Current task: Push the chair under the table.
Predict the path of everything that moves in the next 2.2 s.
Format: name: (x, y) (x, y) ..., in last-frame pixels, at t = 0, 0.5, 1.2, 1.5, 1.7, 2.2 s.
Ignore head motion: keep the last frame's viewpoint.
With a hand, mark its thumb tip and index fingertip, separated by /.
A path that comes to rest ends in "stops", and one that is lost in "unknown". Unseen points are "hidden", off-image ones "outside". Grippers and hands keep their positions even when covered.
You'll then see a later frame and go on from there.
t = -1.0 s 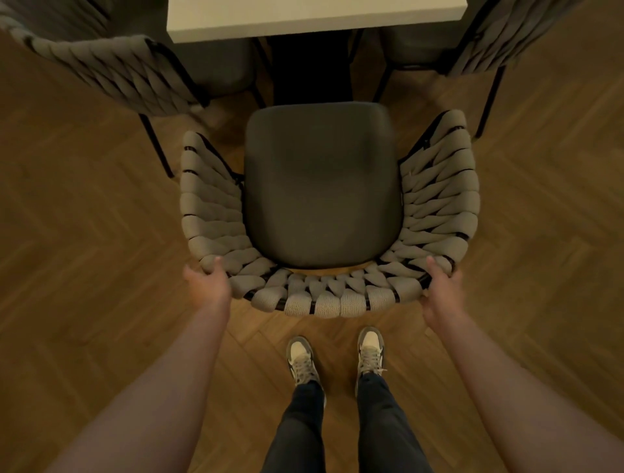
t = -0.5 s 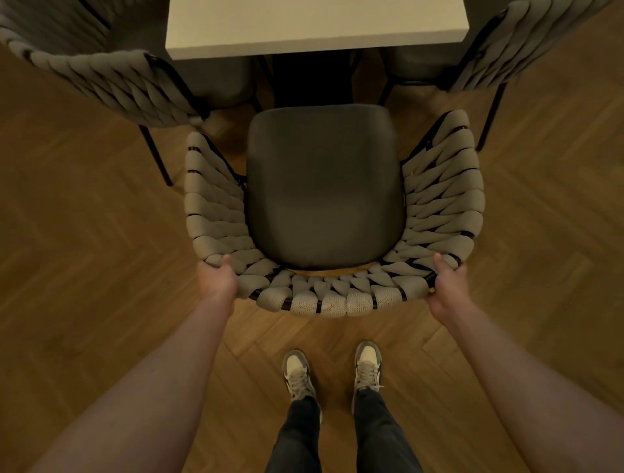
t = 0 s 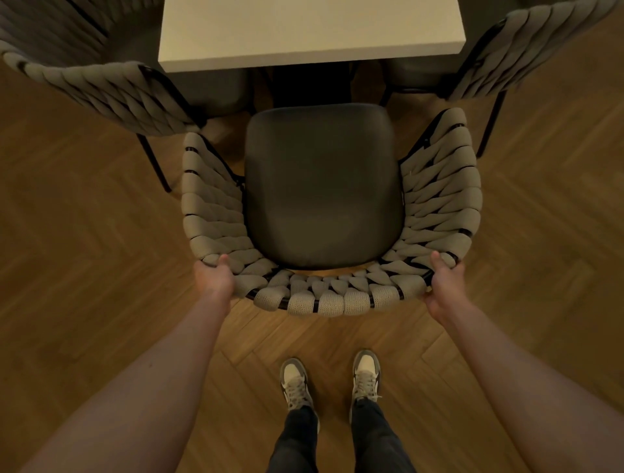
right hand: (431, 253)/(444, 250) (426, 249)/(443, 246) (423, 251)/(438, 248) stops

